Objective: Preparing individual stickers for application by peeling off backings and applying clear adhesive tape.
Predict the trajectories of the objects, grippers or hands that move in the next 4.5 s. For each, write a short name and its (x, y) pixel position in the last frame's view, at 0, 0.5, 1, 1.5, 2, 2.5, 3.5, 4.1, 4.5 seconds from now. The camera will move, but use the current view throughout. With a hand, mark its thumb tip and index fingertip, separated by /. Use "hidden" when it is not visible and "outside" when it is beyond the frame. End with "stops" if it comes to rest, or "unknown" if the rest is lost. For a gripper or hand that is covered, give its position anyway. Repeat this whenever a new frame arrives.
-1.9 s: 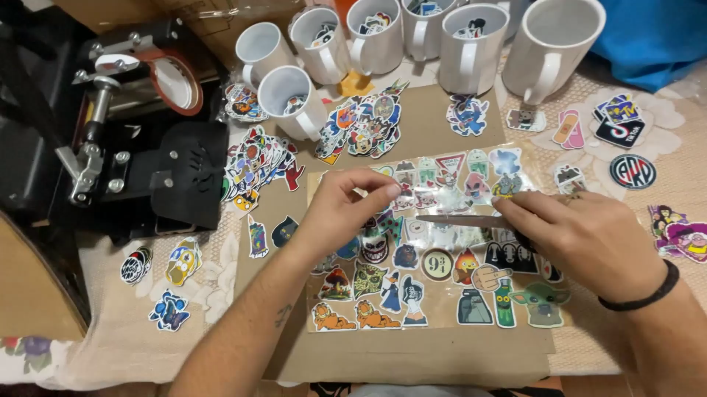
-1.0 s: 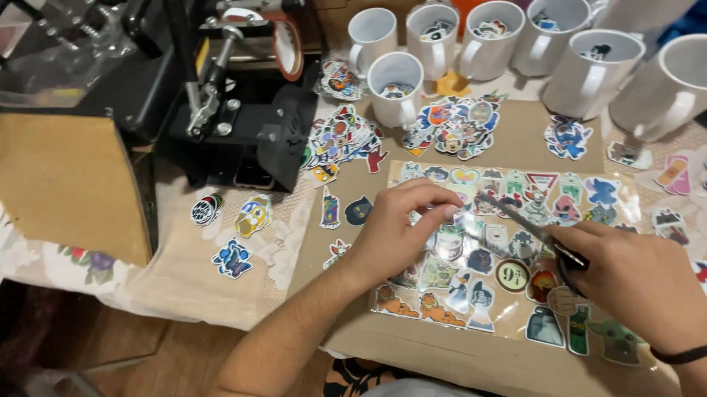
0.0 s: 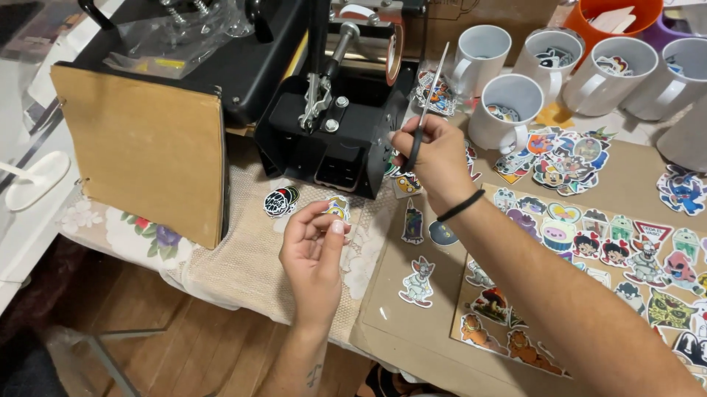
black-handled scissors: (422, 119) (615, 227) outside outside outside outside outside outside outside
small piece of clear tape: (539, 249) (501, 242) (646, 290) (701, 334) outside (705, 342) (671, 341) (697, 354) (671, 320)
left hand: (338, 225)/(327, 204) (487, 248)/(456, 188) (639, 297)/(555, 182) (703, 339)/(608, 207) outside/(625, 211) outside/(627, 218) (672, 348)/(615, 205) (663, 344)/(627, 213) (638, 316)/(619, 216)
right hand: (388, 137)/(400, 132) (529, 248)/(545, 245) outside/(632, 374) outside/(587, 392) outside outside/(593, 395) (647, 389)/(686, 380) outside/(696, 381) outside

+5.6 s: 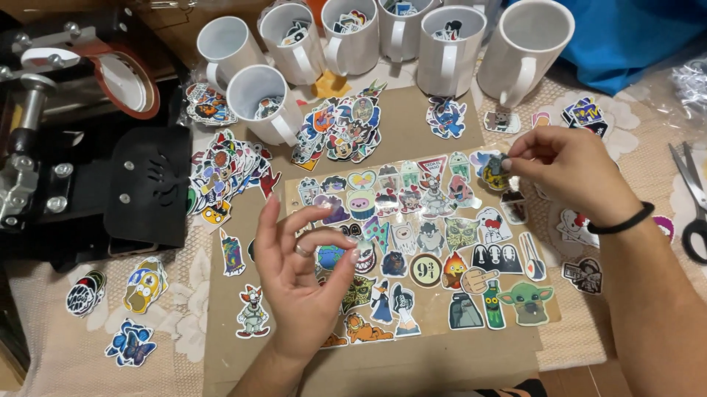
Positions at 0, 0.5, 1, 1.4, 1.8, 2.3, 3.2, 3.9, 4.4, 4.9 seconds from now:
yellow and dark green character sticker: (494, 173) (415, 272) (438, 292) (445, 297) (443, 300) (439, 302) (421, 315) (407, 312) (418, 327) (419, 323)
small piece of clear tape: (360, 250) (405, 290) (434, 287) (441, 293) hidden hidden hidden hidden hidden hidden
left hand: (350, 255)/(274, 200) (406, 292)/(370, 160) (428, 285)/(410, 149) (429, 291)/(429, 160) (434, 298)/(451, 188) (446, 292)/(381, 157) (421, 305)/(423, 243) (408, 290)/(407, 214) (415, 305)/(400, 202) (412, 316)/(387, 194)
right hand: (504, 165)/(508, 163) (462, 293)/(440, 284) (476, 313)/(453, 301) (471, 311)/(462, 307) (467, 337)/(459, 325) (463, 332)/(456, 323) (441, 258)/(446, 246) (479, 313)/(450, 309) (459, 321)/(435, 323) (451, 382)/(434, 319)

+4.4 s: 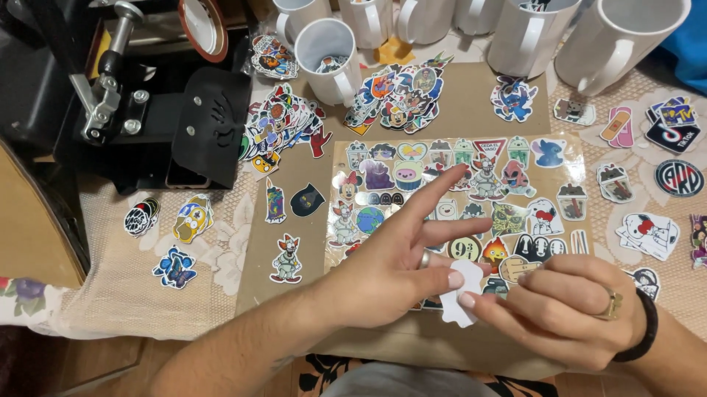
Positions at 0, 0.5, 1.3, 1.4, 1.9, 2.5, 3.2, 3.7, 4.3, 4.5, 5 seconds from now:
yellow and dark green character sticker: (462, 292) (464, 288) (579, 181) (564, 175) (555, 179) (549, 182) stops
drink cup sticker with white backing: (571, 202) (571, 202) (571, 202) (571, 202) (571, 202) (571, 202) (571, 202) (571, 202) (596, 186) (561, 251) (519, 296)
left hand: (462, 271)/(460, 170) (457, 281)/(448, 160) (458, 247)/(429, 152) (456, 244)/(430, 153) (427, 223)/(386, 152) (421, 220)/(377, 149) (421, 225)/(379, 151) (447, 281)/(447, 197) (463, 293)/(458, 215) (476, 294)/(469, 218) (495, 302)/(469, 215)
right hand: (500, 299)/(476, 296) (481, 355)/(475, 292) (597, 183)/(594, 178) (577, 172)/(574, 173) (563, 178)/(560, 170) (568, 181)/(560, 174) (544, 183)/(567, 176) (592, 165)/(597, 150) (591, 181)/(601, 185) (568, 288)/(560, 268) (535, 348)/(513, 319)

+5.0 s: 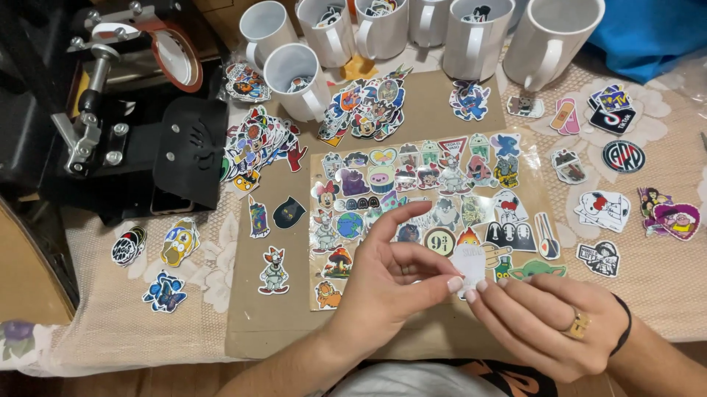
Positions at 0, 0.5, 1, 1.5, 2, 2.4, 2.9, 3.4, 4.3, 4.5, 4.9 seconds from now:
drink cup sticker with white backing: (468, 268) (475, 281) (475, 296) (469, 296) (458, 280) (424, 309) (392, 294) (318, 285) (466, 315) (476, 307) (572, 175)
left hand: (459, 282)/(432, 207) (461, 288)/(442, 213) (465, 312)/(424, 208) (461, 274)/(446, 207) (456, 286)/(432, 212) (427, 311)/(404, 234) (366, 306)/(360, 253) (314, 292)/(285, 247) (451, 313)/(442, 258) (453, 309)/(446, 255) (402, 272)/(387, 234)
right hand: (498, 320)/(477, 296) (484, 335)/(481, 314) (517, 352)/(489, 331) (497, 346)/(485, 328) (487, 334)/(467, 308) (437, 308)/(434, 301) (425, 287)/(424, 277) (441, 231)/(445, 221) (474, 324)/(471, 299) (491, 315)/(493, 304) (584, 175)/(587, 168)

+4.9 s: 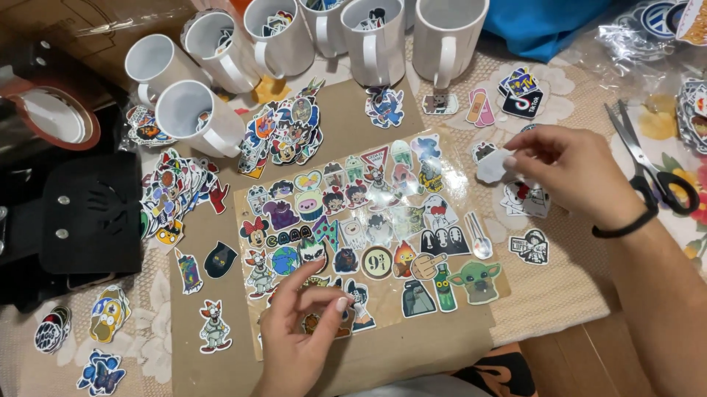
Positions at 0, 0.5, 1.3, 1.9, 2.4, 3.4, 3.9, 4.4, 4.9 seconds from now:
drink cup sticker with white backing: (494, 165) (473, 179) (463, 181) stops
wide roll of clear packing tape: hidden hidden outside (606, 183) (313, 378) (285, 373) outside outside outside
left hand: (341, 301)/(321, 263) (321, 295)/(304, 261) (278, 286)/(281, 283) (260, 313)/(258, 306) outside/(285, 290) outside/(242, 329) outside outside outside/(268, 346)
right hand: (506, 162)/(509, 154) (483, 169)/(478, 167) outside unknown

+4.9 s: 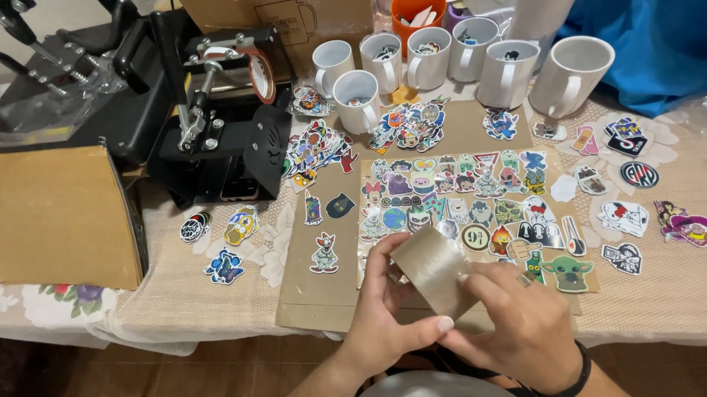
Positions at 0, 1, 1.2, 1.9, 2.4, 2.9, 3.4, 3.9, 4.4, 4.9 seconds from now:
wide roll of clear packing tape: (434, 271) (430, 277) (431, 274) (430, 274) (429, 276) (427, 276) (444, 303) (421, 280) (422, 280) (440, 260)
left hand: (443, 323)/(411, 241) (395, 273)/(434, 260) (424, 298)/(389, 224) (388, 248)/(423, 248) (417, 281)/(414, 237) (383, 245)/(426, 244) (419, 352)/(408, 228) (440, 334)/(375, 237) (437, 337)/(382, 235) (413, 301)/(420, 217)
right hand: (437, 323)/(467, 278) (436, 317)/(471, 297) (437, 315)/(467, 282) (431, 332)/(476, 293) (426, 329)/(465, 289) (426, 329)/(469, 291) (492, 291)/(496, 285) (444, 322)/(474, 299) (466, 322)/(475, 320) (463, 296)/(475, 245)

